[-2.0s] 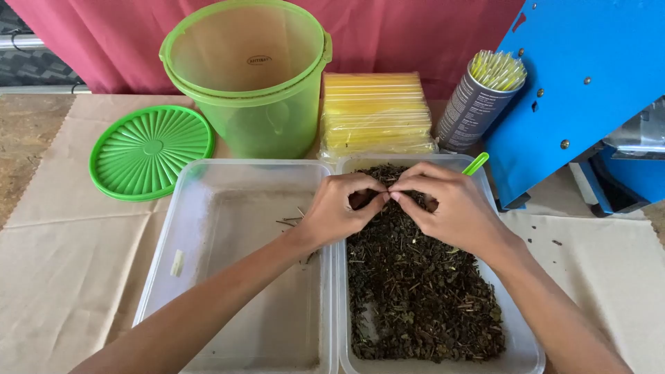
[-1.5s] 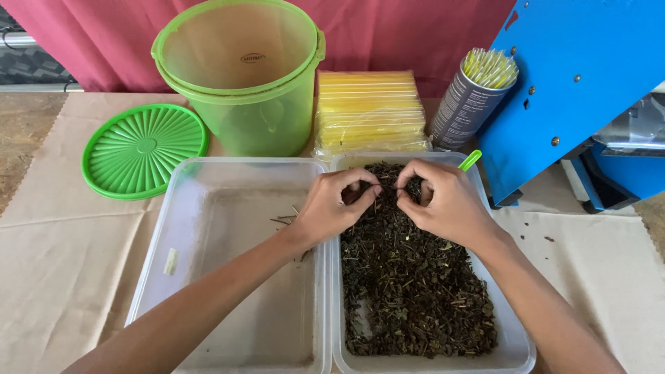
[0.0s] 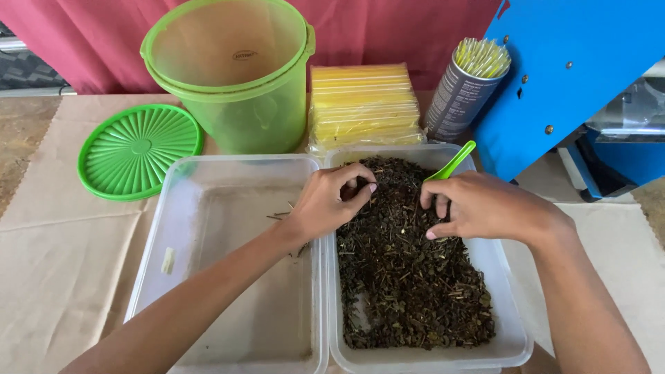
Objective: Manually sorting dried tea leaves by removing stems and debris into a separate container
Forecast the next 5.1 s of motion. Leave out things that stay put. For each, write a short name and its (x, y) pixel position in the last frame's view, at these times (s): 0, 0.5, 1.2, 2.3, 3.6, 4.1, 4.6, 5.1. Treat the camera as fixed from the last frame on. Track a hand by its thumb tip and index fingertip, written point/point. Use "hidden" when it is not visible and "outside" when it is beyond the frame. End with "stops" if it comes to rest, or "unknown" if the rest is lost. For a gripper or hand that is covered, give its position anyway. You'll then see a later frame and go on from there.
pinch of dried tea leaves and stems: (369, 184) (369, 187) (364, 167) (369, 159) (378, 161) (381, 161) stops
left hand: (372, 187)/(374, 184) (372, 190)/(376, 186) (367, 169)/(373, 166) (365, 159)/(369, 160) (374, 165)/(375, 159) (375, 168)/(382, 163) (384, 168)/(387, 159) (382, 168)/(386, 152)
right hand: (428, 242)/(427, 215) (408, 226)/(417, 227) (402, 196)/(396, 190) (376, 173)/(374, 168) (387, 170)/(381, 164) (390, 163)/(383, 160) (392, 161)/(393, 161) (392, 158)/(397, 163)

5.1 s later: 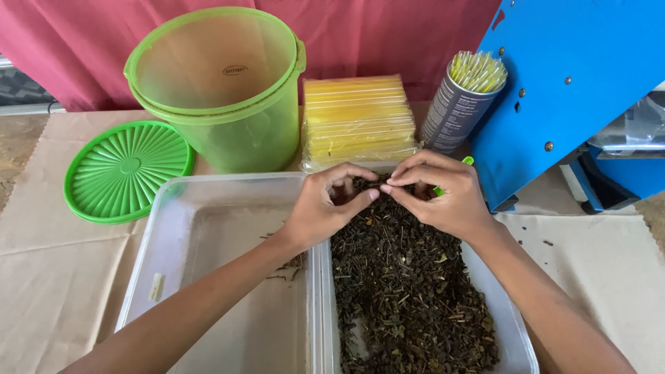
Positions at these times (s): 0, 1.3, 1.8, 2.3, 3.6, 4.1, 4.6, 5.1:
left hand: (375, 191)/(379, 175) (373, 183)/(378, 180) (371, 187)/(375, 182) (374, 191)/(379, 187) stops
right hand: (386, 182)/(390, 187) (387, 183)/(386, 183) (385, 188)/(374, 178) (385, 187)/(372, 179) (384, 190)/(376, 183) stops

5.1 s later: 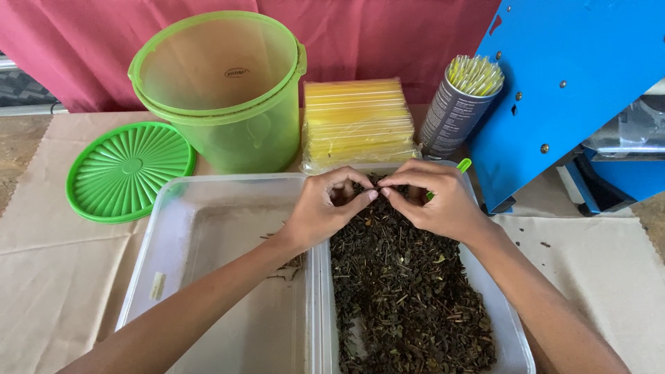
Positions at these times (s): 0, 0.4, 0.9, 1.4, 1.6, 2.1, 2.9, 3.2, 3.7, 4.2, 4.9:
left hand: (374, 195)/(374, 188) (373, 192)/(375, 186) (371, 188)/(375, 183) (370, 184)/(376, 184) (366, 184)/(374, 190) (364, 183)/(370, 194) (361, 180)/(367, 198) (360, 181)/(367, 198) (363, 182)/(367, 200) (371, 179)/(378, 188) (368, 188)/(374, 186)
right hand: (385, 190)/(377, 184) (384, 191)/(378, 186) (384, 189)/(378, 188) (386, 189)/(380, 185) (384, 188)/(381, 185) (386, 184)/(383, 182) (384, 185)/(382, 185) (385, 185)/(382, 184) (385, 179)/(384, 182) (384, 184)/(383, 184) (400, 168)/(389, 165)

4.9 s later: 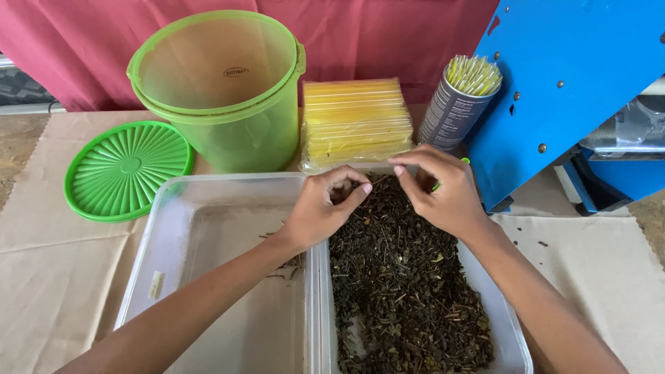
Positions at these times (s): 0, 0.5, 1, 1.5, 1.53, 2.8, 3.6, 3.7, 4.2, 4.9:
pinch of dried tea leaves and stems: (367, 183) (370, 181) (373, 182) (374, 184) (374, 183) (370, 191) (378, 191) stops
left hand: (367, 187)/(373, 185) (367, 179)/(372, 179) (367, 179)/(371, 180) (367, 180)/(373, 180) (367, 180)/(373, 180) (366, 187)/(370, 186) (374, 194)/(382, 191) stops
right hand: (399, 167)/(388, 164) (386, 190)/(373, 188) (387, 190)/(381, 187) (387, 189)/(388, 186) (387, 190)/(388, 187) (379, 195)/(375, 193) (383, 193)/(388, 195) (383, 193)/(390, 197) (385, 188)/(396, 192) (388, 187)/(390, 188)

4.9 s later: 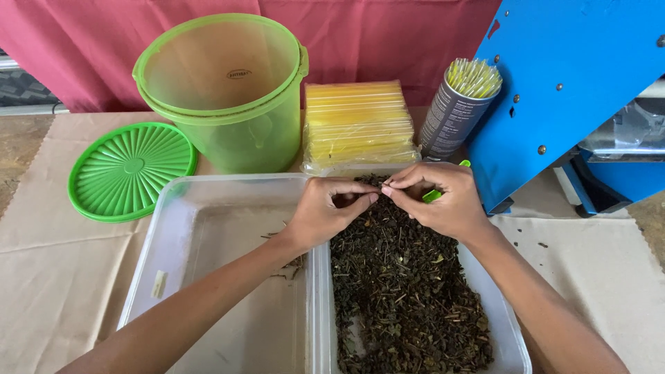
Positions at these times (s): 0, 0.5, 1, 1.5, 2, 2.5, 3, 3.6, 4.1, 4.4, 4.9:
left hand: (374, 196)/(382, 190) (373, 199)/(381, 194) (373, 193)/(379, 190) (375, 189)/(381, 191) (373, 187)/(355, 219) (373, 191)/(384, 189) (373, 188)/(382, 192) (373, 188)/(382, 192) (375, 187)/(382, 184) (374, 191)/(380, 191) (366, 182)/(373, 186)

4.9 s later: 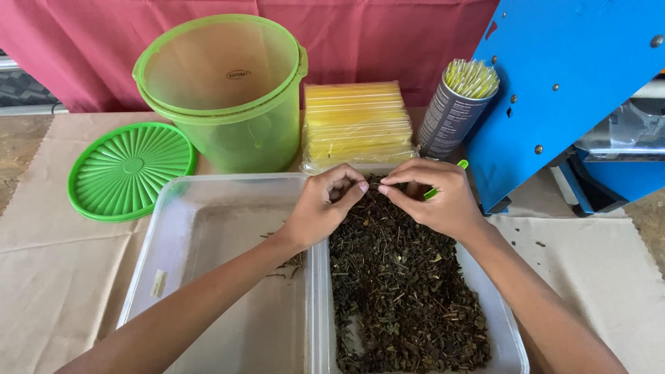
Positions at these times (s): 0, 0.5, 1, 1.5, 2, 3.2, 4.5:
left hand: (365, 182)/(371, 185) (360, 181)/(365, 187) (362, 189)/(367, 192) (363, 186)/(369, 194) (360, 189)/(368, 196) (369, 199)/(375, 191) (370, 194)/(372, 191)
right hand: (384, 188)/(381, 186) (383, 194)/(380, 185) (382, 192)/(380, 191) (380, 191)/(372, 187) (378, 201)/(371, 190) (386, 192)/(376, 189) (379, 192)/(375, 187)

